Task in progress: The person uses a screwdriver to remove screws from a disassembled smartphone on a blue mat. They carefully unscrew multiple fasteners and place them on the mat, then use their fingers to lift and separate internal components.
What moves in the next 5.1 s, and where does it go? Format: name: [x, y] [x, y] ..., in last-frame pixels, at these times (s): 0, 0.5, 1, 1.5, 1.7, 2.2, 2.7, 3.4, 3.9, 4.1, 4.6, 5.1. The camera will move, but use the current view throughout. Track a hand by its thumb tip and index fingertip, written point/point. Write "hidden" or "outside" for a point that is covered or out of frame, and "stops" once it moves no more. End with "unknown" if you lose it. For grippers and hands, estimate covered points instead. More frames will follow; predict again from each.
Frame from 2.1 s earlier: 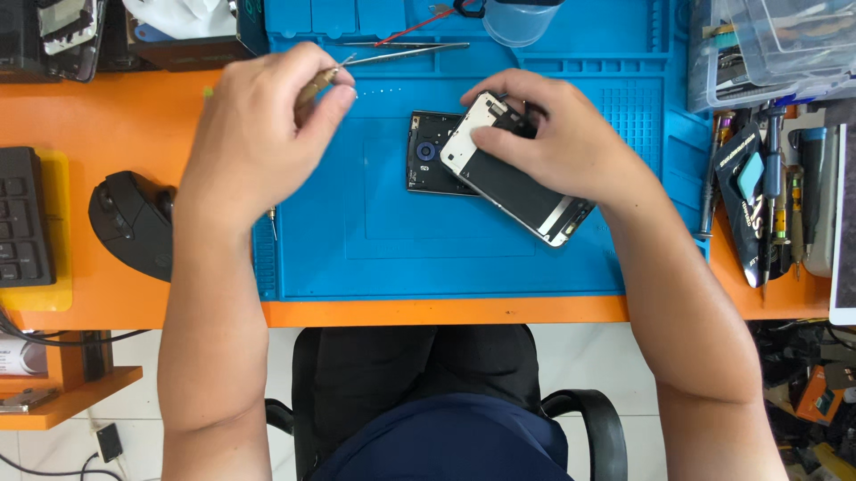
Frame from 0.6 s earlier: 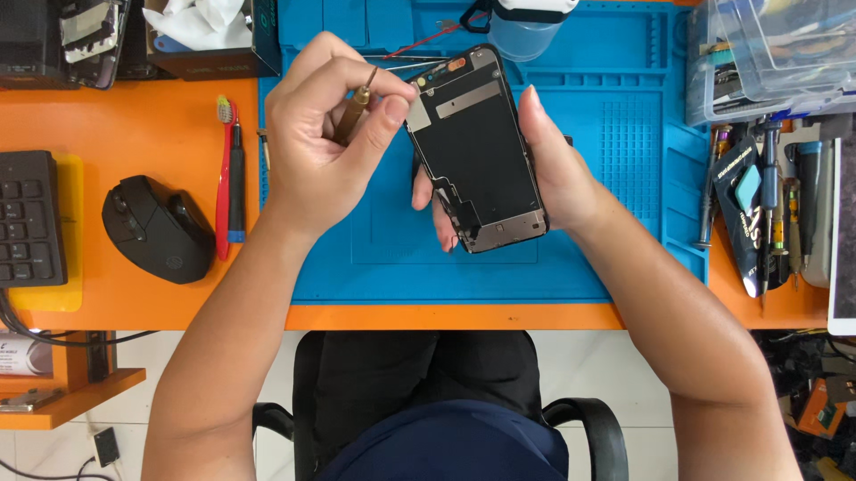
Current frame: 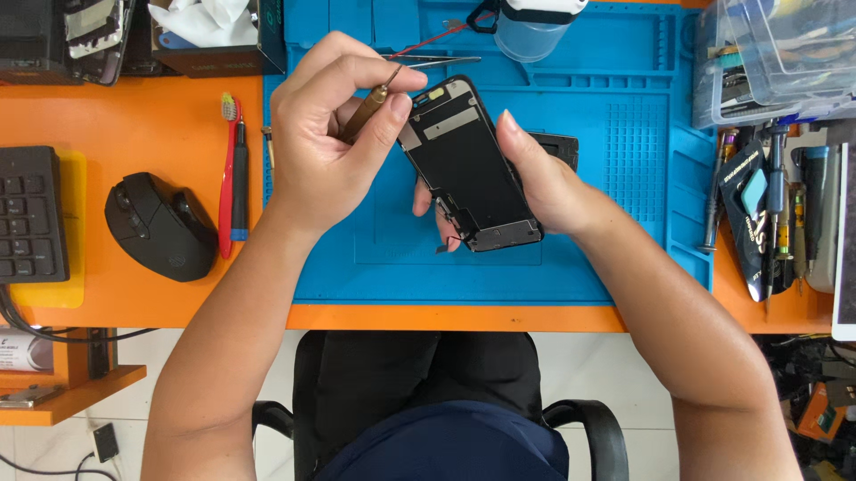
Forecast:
brass precision screwdriver: [365, 111] [386, 119] [401, 113] [398, 113] [402, 112] [345, 82] [256, 156] [246, 191] stops
phone screen assembly with loose backplate: [468, 166] [466, 185] [460, 185] [465, 187] [464, 188] [481, 167] [489, 182] [484, 200] [508, 214] [511, 214] [519, 212] [524, 206]
left hand: [405, 97]/[418, 86] [431, 113]/[418, 110] [426, 107]/[413, 110] [421, 106]/[409, 109] [425, 106]/[410, 106] [367, 74]/[355, 89] [264, 166]/[255, 150] [434, 177]/[439, 167] [434, 142]/[439, 161] [437, 145]/[430, 165] [465, 159]/[456, 161] [466, 161]/[457, 155]
right hand: [500, 126]/[413, 165] [482, 145]/[438, 148] [480, 141]/[456, 131] [479, 141]/[422, 212] [482, 140]/[425, 177] [500, 122]/[421, 170] [530, 134]/[429, 184] [517, 192]/[427, 162] [498, 193]/[423, 198] [485, 184]/[429, 190] [486, 161]/[482, 246] [494, 155]/[471, 229]

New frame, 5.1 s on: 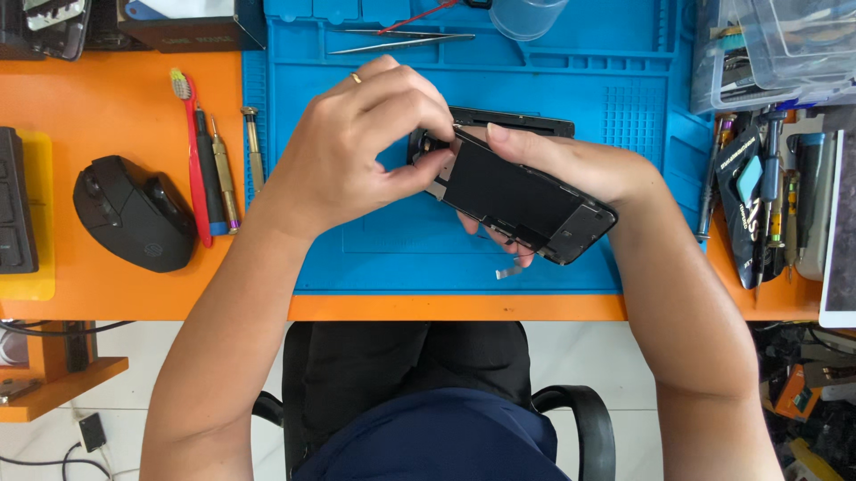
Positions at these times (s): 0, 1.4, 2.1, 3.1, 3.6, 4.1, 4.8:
phone screen assembly with loose backplate: [515, 195] [506, 195] [490, 202] [487, 198] [489, 195] [496, 187] [485, 158]
left hand: [455, 147]/[445, 141] [437, 129]/[428, 132] [449, 143]/[432, 140] [446, 141]/[431, 130] [449, 134]/[432, 126] [423, 144]/[431, 117] [412, 105]/[426, 114]
right hand: [484, 141]/[461, 219] [477, 135]/[460, 235] [486, 177]/[426, 156] [490, 171]/[445, 126] [486, 168]/[426, 138] [487, 144]/[433, 192] [500, 112]/[435, 160]

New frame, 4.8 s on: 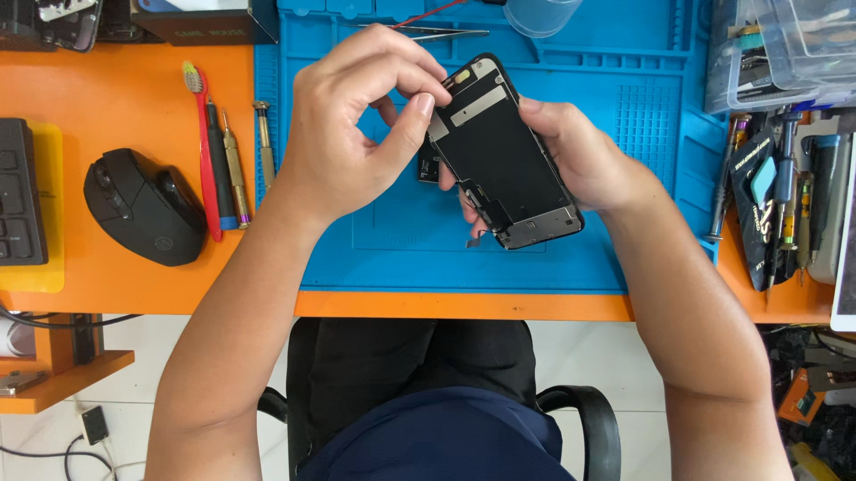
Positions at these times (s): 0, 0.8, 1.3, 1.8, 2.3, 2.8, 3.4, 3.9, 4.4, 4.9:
phone screen assembly with loose backplate: [503, 154] [496, 154] [504, 145] [512, 153] [510, 156] [509, 173] [510, 172] [510, 165] [513, 160] [510, 171]
left hand: [432, 98]/[445, 107] [443, 110]/[439, 110] [443, 109]/[431, 112] [418, 112]/[431, 107] [425, 126]/[425, 117] [415, 143]/[422, 150] [424, 156]/[419, 140] [431, 125]/[426, 125] [427, 125]/[431, 121] [437, 145]/[421, 146]
right hand: [518, 107]/[450, 155] [516, 106]/[448, 159] [528, 102]/[455, 127] [543, 97]/[473, 135] [532, 102]/[451, 156] [506, 117]/[461, 200] [500, 119]/[453, 190] [511, 110]/[456, 180] [515, 103]/[456, 160] [508, 112]/[457, 190]

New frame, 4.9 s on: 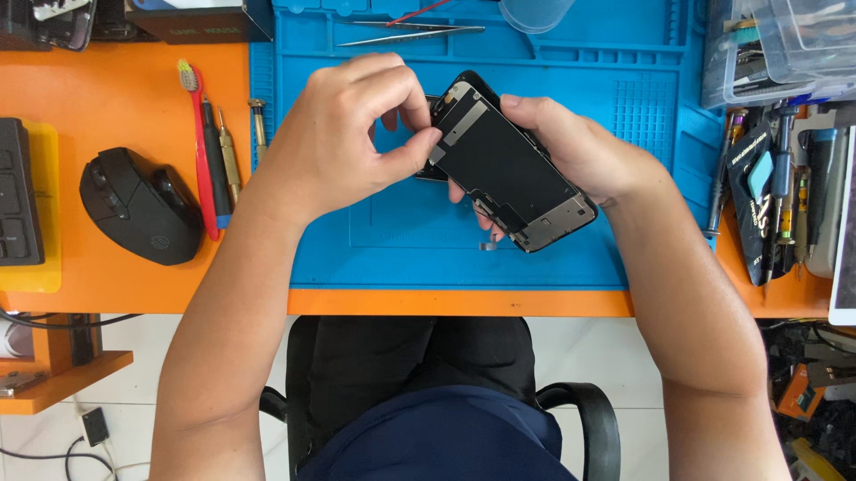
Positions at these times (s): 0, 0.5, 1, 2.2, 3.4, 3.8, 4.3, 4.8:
phone screen assembly with loose backplate: [508, 163] [514, 150] [506, 157] [503, 187] [499, 193] [501, 196] stops
left hand: [434, 137]/[419, 138] [431, 106]/[437, 105] [436, 124]/[419, 133] [444, 163]/[451, 137] [437, 158]/[447, 121] [439, 156]/[445, 122] [441, 151]/[443, 121] [441, 150]/[446, 109]
right hand: [506, 102]/[455, 183] [516, 89]/[454, 143] [505, 98]/[451, 165] [489, 126]/[450, 206] [463, 154]/[438, 216] [470, 146]/[440, 213] [473, 142]/[437, 216] [476, 139]/[437, 208]

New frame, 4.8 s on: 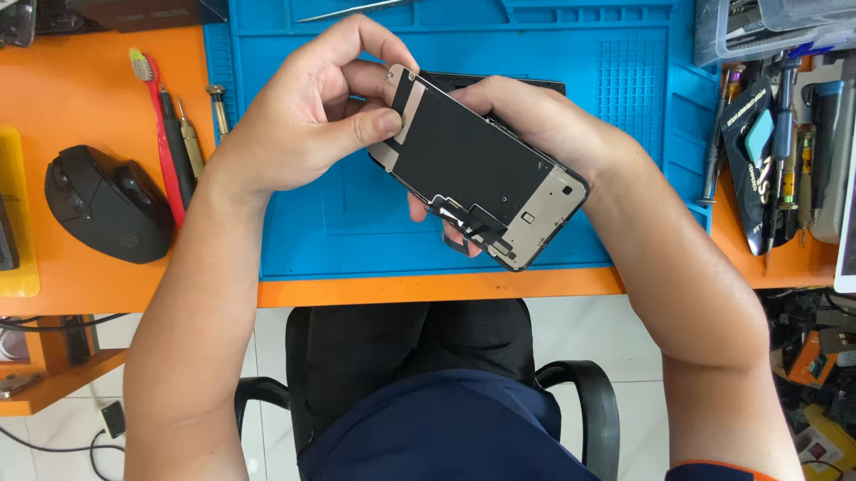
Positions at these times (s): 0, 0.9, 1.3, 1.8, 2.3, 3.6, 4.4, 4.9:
phone screen assembly with loose backplate: [477, 168] [471, 167] [471, 171] [468, 173] [469, 170] [418, 121] [120, 2] outside
left hand: [404, 126]/[406, 80] [397, 119]/[412, 62] [393, 125]/[405, 102] [376, 130]/[397, 110] [380, 131]/[398, 112] [377, 112]/[386, 99] outside outside
right hand: [440, 112]/[406, 189] [447, 111]/[414, 169] [451, 119]/[436, 116] [459, 148]/[445, 140] [458, 158]/[434, 150] [429, 86]/[420, 55] [409, 123]/[407, 123] [420, 121]/[414, 118]

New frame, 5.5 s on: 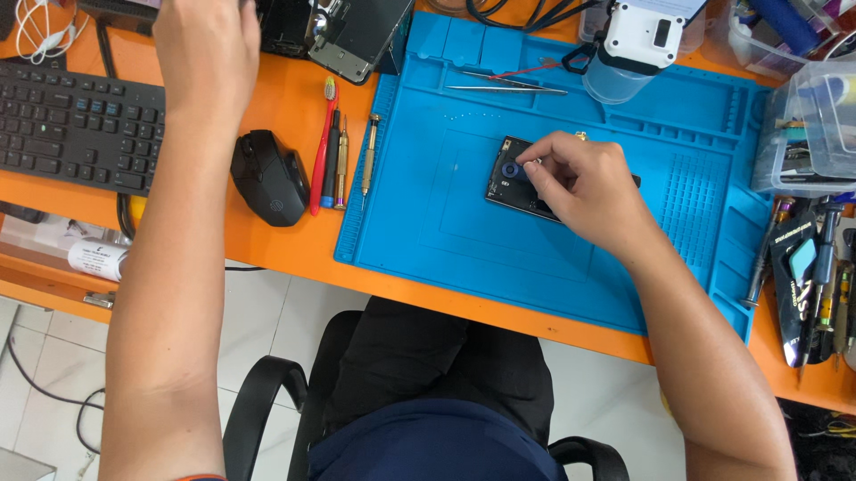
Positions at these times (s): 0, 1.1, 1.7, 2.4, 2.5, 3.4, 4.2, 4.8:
brass precision screwdriver: [342, 164] [342, 164] hidden hidden hidden [360, 137] [522, 101] [541, 143]
phone screen assembly with metal backplate: hidden [561, 173] [606, 202] [592, 205] [590, 207] [615, 212] [609, 194] [583, 174]
left hand: [247, 1]/outside [563, 284]/[556, 288] [376, 153]/[360, 156] [377, 152]/[360, 147] [353, 137]/[345, 145] [355, 154]/[344, 156] [529, 110]/[534, 111] [533, 153]/[549, 141]
right hand: [530, 173]/[522, 168] [554, 148]/[556, 99] [568, 148]/[563, 131] [555, 151]/[556, 135] [551, 153]/[554, 135] [550, 150]/[556, 138] [574, 135]/[570, 123] [568, 139]/[580, 121]

